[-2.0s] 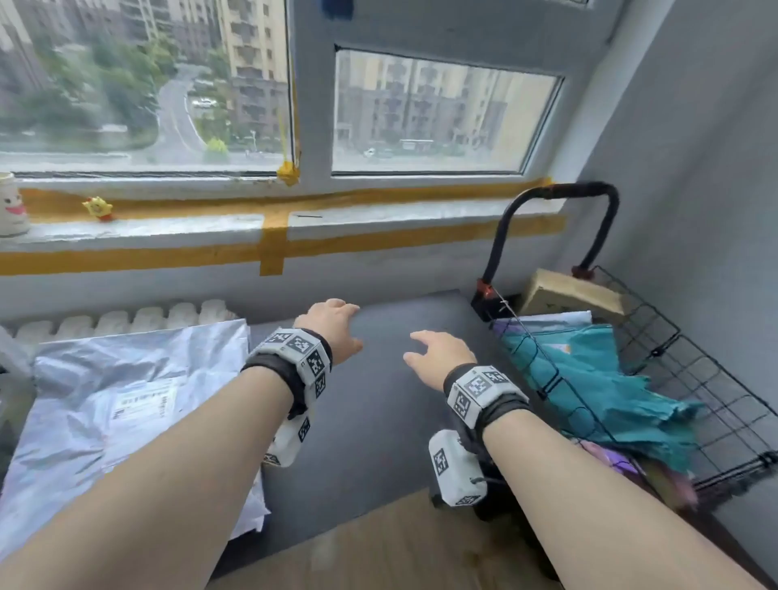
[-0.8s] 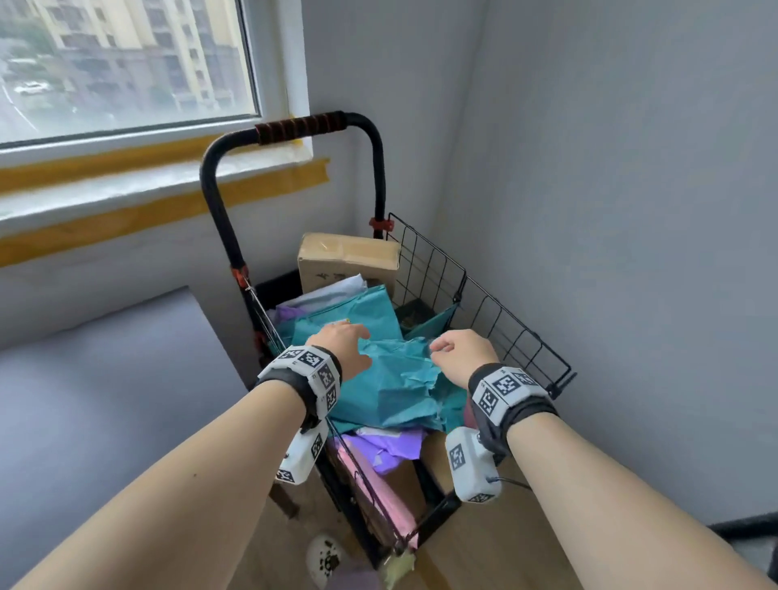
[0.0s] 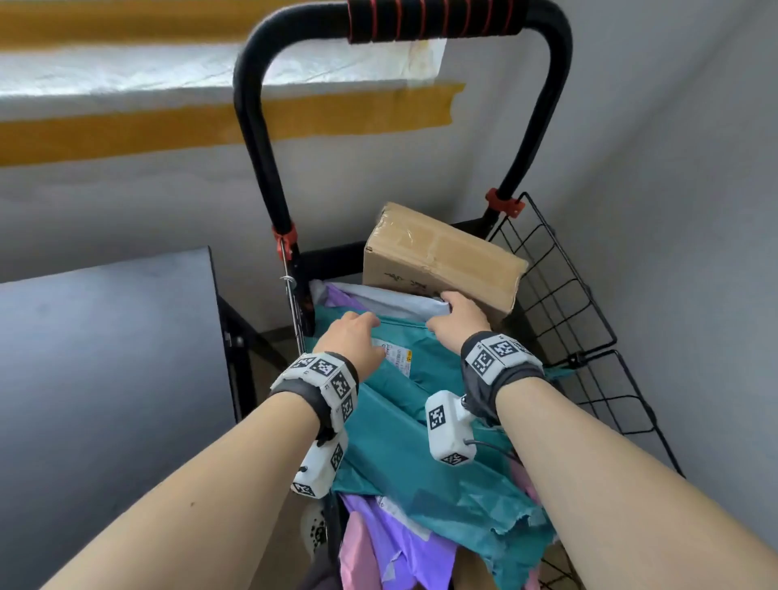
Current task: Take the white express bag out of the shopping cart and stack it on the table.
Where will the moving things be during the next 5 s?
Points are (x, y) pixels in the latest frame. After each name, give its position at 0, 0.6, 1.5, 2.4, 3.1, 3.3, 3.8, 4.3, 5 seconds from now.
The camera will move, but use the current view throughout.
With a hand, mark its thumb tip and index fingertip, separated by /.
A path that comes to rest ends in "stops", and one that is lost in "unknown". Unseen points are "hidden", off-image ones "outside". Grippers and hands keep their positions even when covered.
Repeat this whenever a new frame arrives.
white express bag: (389, 303) (417, 315) (570, 325) (462, 394) outside outside hidden outside outside
left hand: (379, 343)/(375, 317) (384, 348)/(374, 315) (561, 349)/(515, 224) (426, 488)/(425, 518) unknown
right hand: (432, 320)/(442, 291) (486, 308)/(477, 322) (727, 248)/(754, 271) (626, 287)/(631, 344) outside outside unknown

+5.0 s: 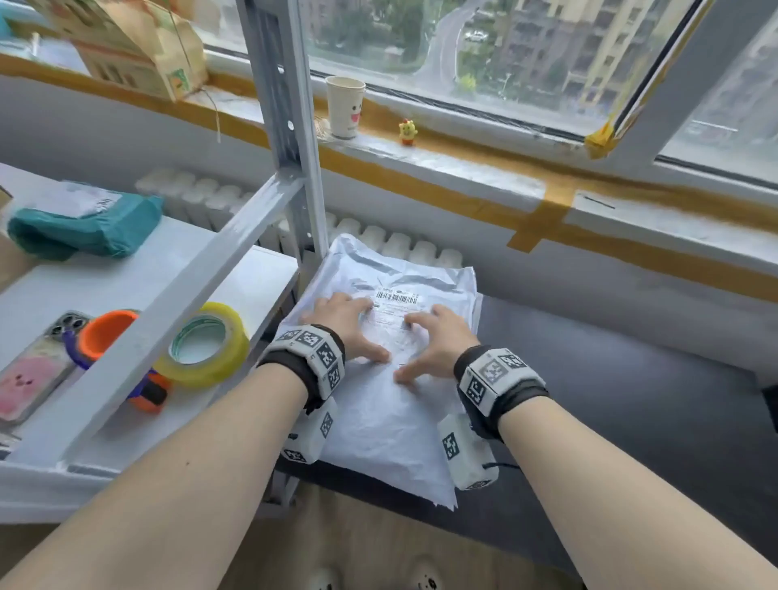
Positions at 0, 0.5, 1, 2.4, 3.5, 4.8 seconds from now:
white express bag: (387, 362) (385, 363) (607, 451) stops
left hand: (390, 355)/(370, 299) (385, 381)/(360, 300) (387, 386)/(375, 295) outside outside outside
right hand: (392, 375)/(404, 316) (392, 411)/(405, 319) (393, 362)/(422, 287) outside outside outside

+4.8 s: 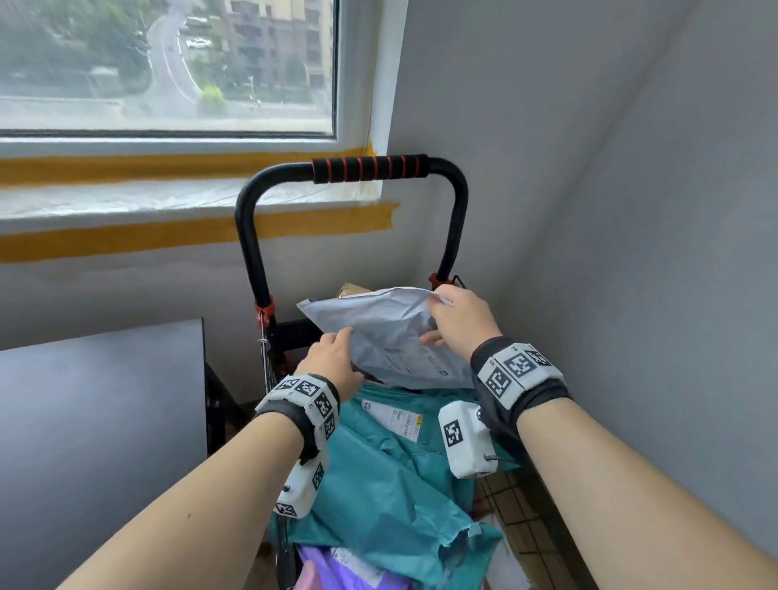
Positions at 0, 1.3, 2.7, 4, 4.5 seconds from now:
white express bag with yellow-marked label: (389, 335) (326, 487) hidden outside outside
left hand: (359, 371)/(348, 324) (253, 431)/(260, 427) unknown
right hand: (428, 298)/(432, 318) (326, 412)/(304, 415) outside outside outside

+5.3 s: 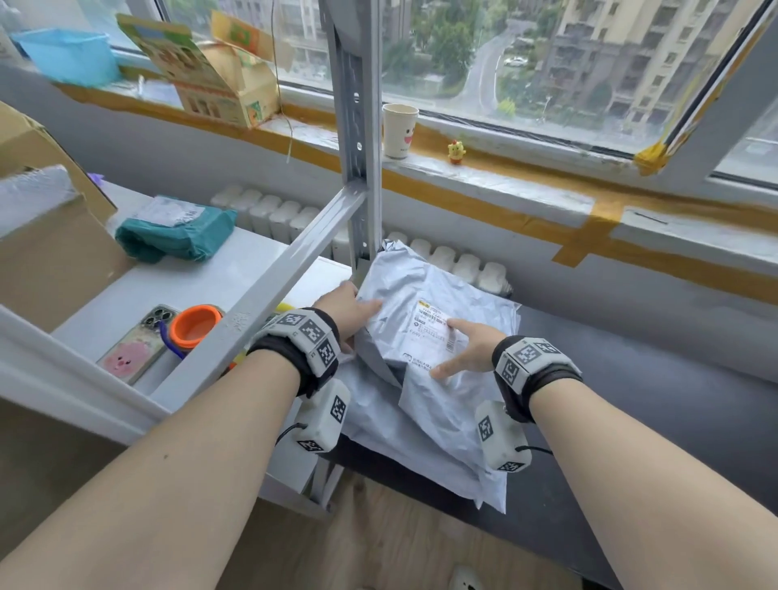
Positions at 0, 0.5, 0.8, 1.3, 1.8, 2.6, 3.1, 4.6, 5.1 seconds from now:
white express bag with yellow-marked label: (423, 359) (412, 356) (419, 354) (427, 367) (449, 370) (421, 361) (414, 355) (429, 362) (458, 359)
left hand: (380, 302)/(362, 305) (322, 353)/(326, 328) (376, 340)/(361, 287) (412, 385)/(416, 315) (481, 358)/(477, 306) (433, 376)/(387, 321) (414, 367)/(376, 316) (407, 418)/(407, 333) (482, 347)/(461, 296)
right hand: (434, 373)/(452, 319) (435, 372)/(449, 319) (447, 380)/(446, 320) (427, 397)/(448, 325) (539, 391)/(566, 361) (457, 409)/(472, 426) (427, 400)/(490, 345) (446, 421)/(477, 342) (512, 386)/(536, 344)

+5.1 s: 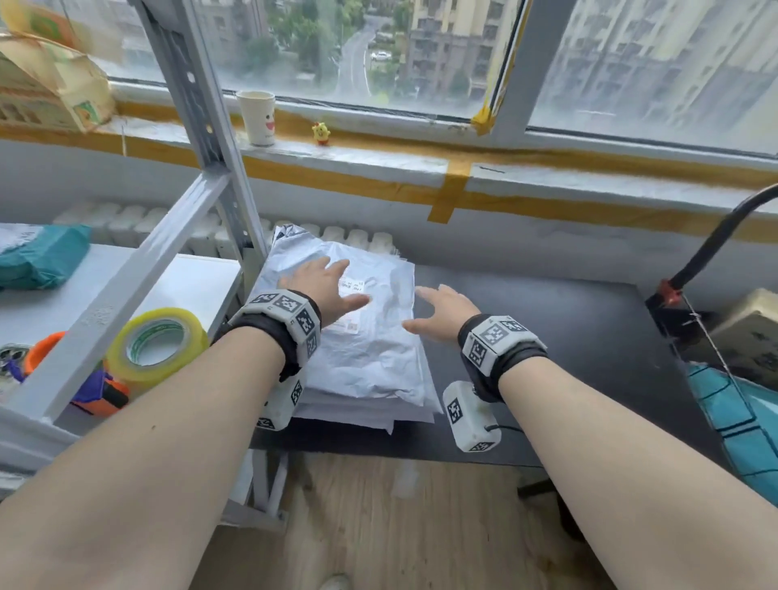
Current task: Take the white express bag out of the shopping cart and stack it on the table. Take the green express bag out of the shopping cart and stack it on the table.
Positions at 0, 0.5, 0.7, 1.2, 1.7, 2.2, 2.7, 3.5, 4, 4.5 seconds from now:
long green express bag: hidden outside outside outside outside outside outside outside outside (606, 377)
left hand: (369, 295)/(344, 257) (714, 376)/(695, 336) outside outside outside outside/(747, 422) outside outside (645, 362)/(607, 324) (485, 340)/(482, 325)
right hand: (402, 323)/(417, 285) (744, 412)/(729, 384) outside outside outside outside outside outside (701, 374)/(692, 357) (560, 328)/(569, 316)

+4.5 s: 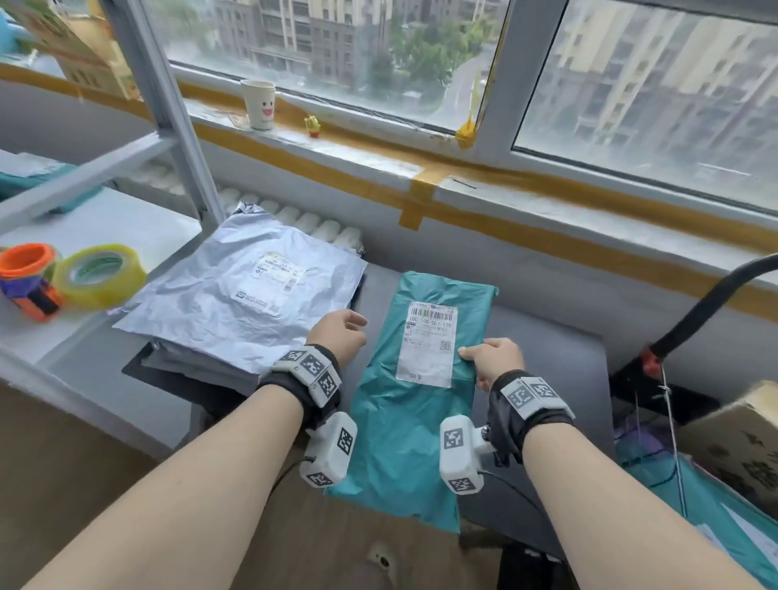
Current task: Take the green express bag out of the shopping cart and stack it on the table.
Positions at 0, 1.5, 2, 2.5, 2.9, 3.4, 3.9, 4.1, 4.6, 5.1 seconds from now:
long green express bag: (416, 392) (365, 344) stops
green express bag: (713, 586) (713, 586) (713, 586) (713, 586) (713, 586) (713, 586) (713, 586) (696, 569) outside outside
left hand: (359, 336)/(367, 323) (339, 314)/(343, 275) (474, 363)/(494, 331) (735, 537)/(755, 509) outside (776, 551)/(756, 529) (702, 537)/(678, 515) (694, 533)/(667, 509) outside/(762, 515) outside
right hand: (454, 349)/(472, 340) (415, 313)/(423, 301) (531, 384)/(538, 357) outside outside outside (769, 586)/(762, 567) (760, 587)/(749, 579) outside outside

